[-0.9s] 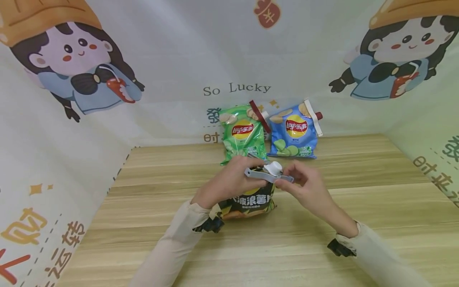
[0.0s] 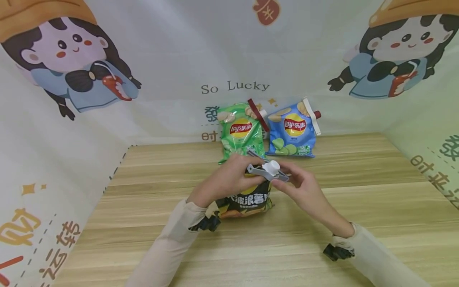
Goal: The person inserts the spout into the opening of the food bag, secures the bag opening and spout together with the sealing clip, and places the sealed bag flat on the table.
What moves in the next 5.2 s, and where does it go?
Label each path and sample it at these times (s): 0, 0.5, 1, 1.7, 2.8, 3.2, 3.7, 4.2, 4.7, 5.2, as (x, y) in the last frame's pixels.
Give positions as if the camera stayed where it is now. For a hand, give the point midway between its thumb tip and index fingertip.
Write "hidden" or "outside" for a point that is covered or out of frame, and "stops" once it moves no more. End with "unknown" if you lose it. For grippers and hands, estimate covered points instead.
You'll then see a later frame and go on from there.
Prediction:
black Lay's chip bag: (245, 196) (249, 194) (244, 192) (245, 191) (248, 192) (248, 192) (252, 190) (253, 190) (250, 196) (249, 197)
gray sealing clip: (268, 175) (271, 174) (270, 176) (271, 174) (275, 178) (277, 179) (279, 174) (279, 173) (279, 182) (279, 184)
white capped spout: (272, 167) (274, 166) (274, 168) (274, 166) (280, 172) (281, 173) (284, 168) (285, 169) (284, 179) (283, 181)
left hand: (259, 172) (262, 168) (259, 161) (252, 166) (257, 169) (256, 171) (252, 167) (259, 166) (256, 175) (256, 177)
right hand: (264, 170) (267, 170) (266, 174) (267, 173) (269, 170) (266, 175) (269, 170) (269, 170) (266, 179) (265, 180)

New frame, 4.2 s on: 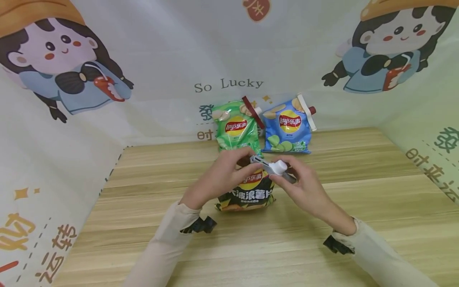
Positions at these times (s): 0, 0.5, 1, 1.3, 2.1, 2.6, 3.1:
black Lay's chip bag: (247, 188) (245, 194) (244, 195) (244, 190) (238, 187) (198, 169) (184, 146)
gray sealing clip: (273, 171) (274, 180) (273, 181) (272, 175) (265, 172) (214, 145) (199, 121)
white capped spout: (279, 167) (279, 177) (278, 178) (278, 170) (269, 166) (218, 139) (201, 116)
left hand: (253, 165) (251, 174) (250, 175) (250, 169) (238, 170) (197, 149) (181, 127)
right hand: (264, 168) (261, 176) (259, 178) (262, 172) (257, 171) (217, 171) (195, 149)

